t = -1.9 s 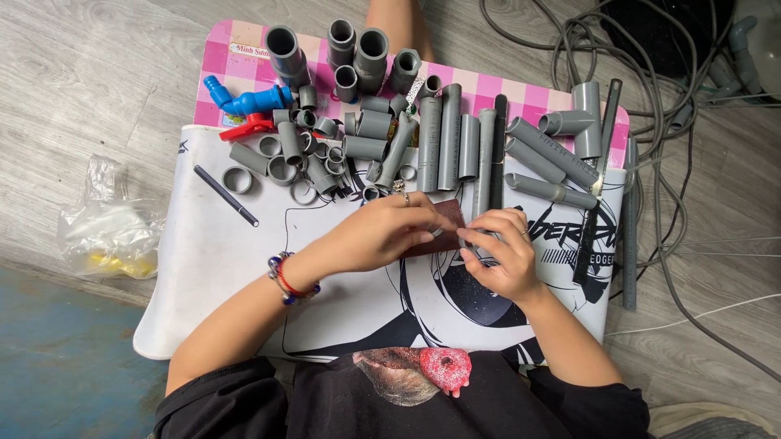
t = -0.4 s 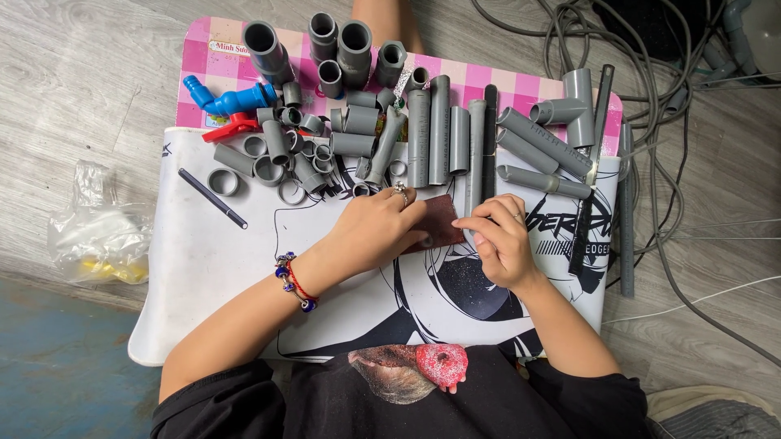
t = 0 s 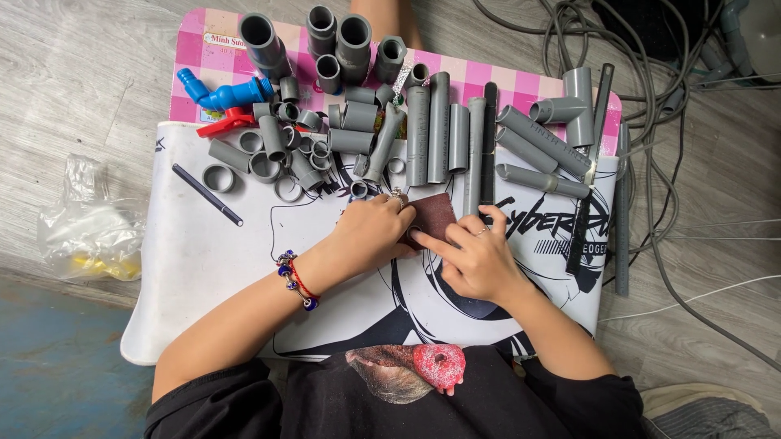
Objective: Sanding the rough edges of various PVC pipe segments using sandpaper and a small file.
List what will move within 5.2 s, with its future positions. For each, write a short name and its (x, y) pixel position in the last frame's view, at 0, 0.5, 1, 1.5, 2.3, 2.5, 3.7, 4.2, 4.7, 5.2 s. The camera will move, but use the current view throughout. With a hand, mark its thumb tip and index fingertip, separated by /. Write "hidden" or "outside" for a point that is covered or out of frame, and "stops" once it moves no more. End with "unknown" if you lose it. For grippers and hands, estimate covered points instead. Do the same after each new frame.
thin gray PVC ring: (416, 235) (425, 234) (428, 226) (432, 227) (431, 225) (441, 230) (399, 175) (400, 162) (407, 185) (407, 177)
thin gray PVC ring: hidden hidden hidden hidden hidden (465, 245) (510, 219) (433, 199) stops
left hand: (407, 255)/(407, 214) (410, 254)/(407, 214) (409, 254)/(408, 214) (409, 254)/(408, 213) (410, 253)/(409, 213) (411, 253)/(408, 215) (413, 188)/(414, 160) (384, 154)/(403, 152) (406, 178)/(422, 177) (405, 173)/(420, 173)
right hand: (448, 252)/(418, 234) (453, 240)/(438, 228) (433, 232)/(435, 218) (435, 231)/(437, 227) (432, 226)/(440, 222) (438, 230)/(444, 226) (502, 225)/(489, 196) (455, 212)/(469, 178) (481, 196)/(497, 199) (480, 200)/(499, 197)

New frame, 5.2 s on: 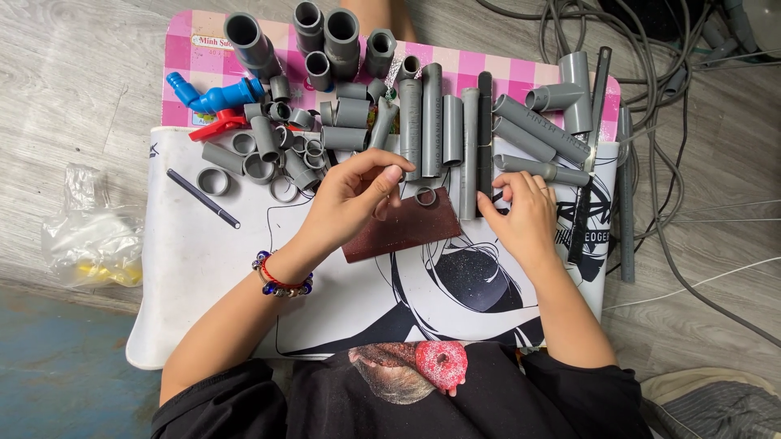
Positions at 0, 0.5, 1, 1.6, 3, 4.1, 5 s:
long black nail file: (484, 143) (506, 138) (549, 105) (435, 258) (500, 142) (437, 262) (465, 233)
thin gray PVC ring: (400, 174) (414, 191) (409, 194) (417, 212) (425, 217) hidden (429, 264)
left hand: (397, 171)/(412, 170) (412, 200)/(427, 181) (408, 194)/(429, 184) (416, 212)/(422, 203) (418, 216)/(414, 219) (424, 254)/(424, 246) (419, 261)/(416, 254)
right hand: (477, 194)/(497, 190) (515, 186)/(518, 203) (530, 175)/(521, 181) (469, 218)/(468, 220) (508, 199)/(506, 196) (467, 232)/(465, 225) (489, 208)/(485, 208)

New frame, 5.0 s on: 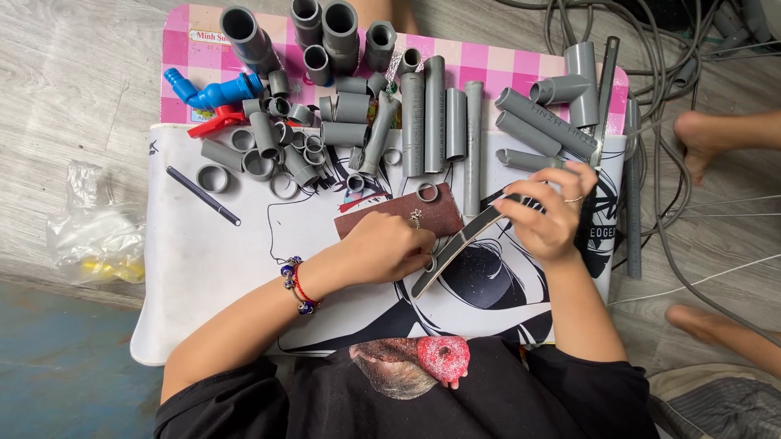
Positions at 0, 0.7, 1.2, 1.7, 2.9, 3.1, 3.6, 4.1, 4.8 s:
long black nail file: (466, 232) (547, 122) (456, 182) (463, 168) (421, 195) (402, 204) (491, 186) (447, 270) (454, 248)
thin gray PVC ring: (430, 262) (424, 221) (428, 214) (432, 220) (417, 200) (433, 233) (425, 216) (433, 230) (432, 254)
left hand: (420, 260)/(417, 253) (414, 219)/(409, 216) (416, 208)/(413, 213) (423, 218)/(417, 225) (410, 202)/(404, 210) (422, 224)/(413, 231) (417, 216)/(422, 210) (425, 228)/(429, 222) (425, 250)/(428, 247)
right hand: (490, 206)/(486, 206) (551, 170)/(552, 173) (503, 199)/(504, 184) (469, 228)/(465, 201) (447, 240)/(442, 217) (453, 236)/(442, 215) (489, 212)/(489, 188) (465, 238)/(467, 235) (474, 230)/(471, 224)

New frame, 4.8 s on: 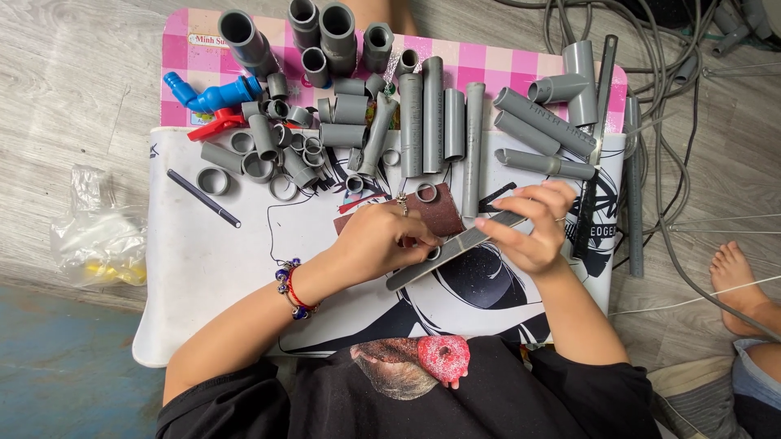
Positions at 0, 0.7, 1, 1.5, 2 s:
long black nail file: (454, 248) (472, 229) (482, 221) stops
thin gray PVC ring: (433, 252) (431, 220) (433, 229) (424, 227) (420, 231)
left hand: (426, 249)/(429, 246) (418, 216)/(425, 211) (423, 224)/(429, 217) (415, 228)/(421, 216) (409, 226)/(415, 218)
right hand: (476, 229)/(473, 223) (483, 219)/(486, 195) (569, 188)/(560, 196) (668, 202)/(671, 173) (591, 291)/(604, 282)

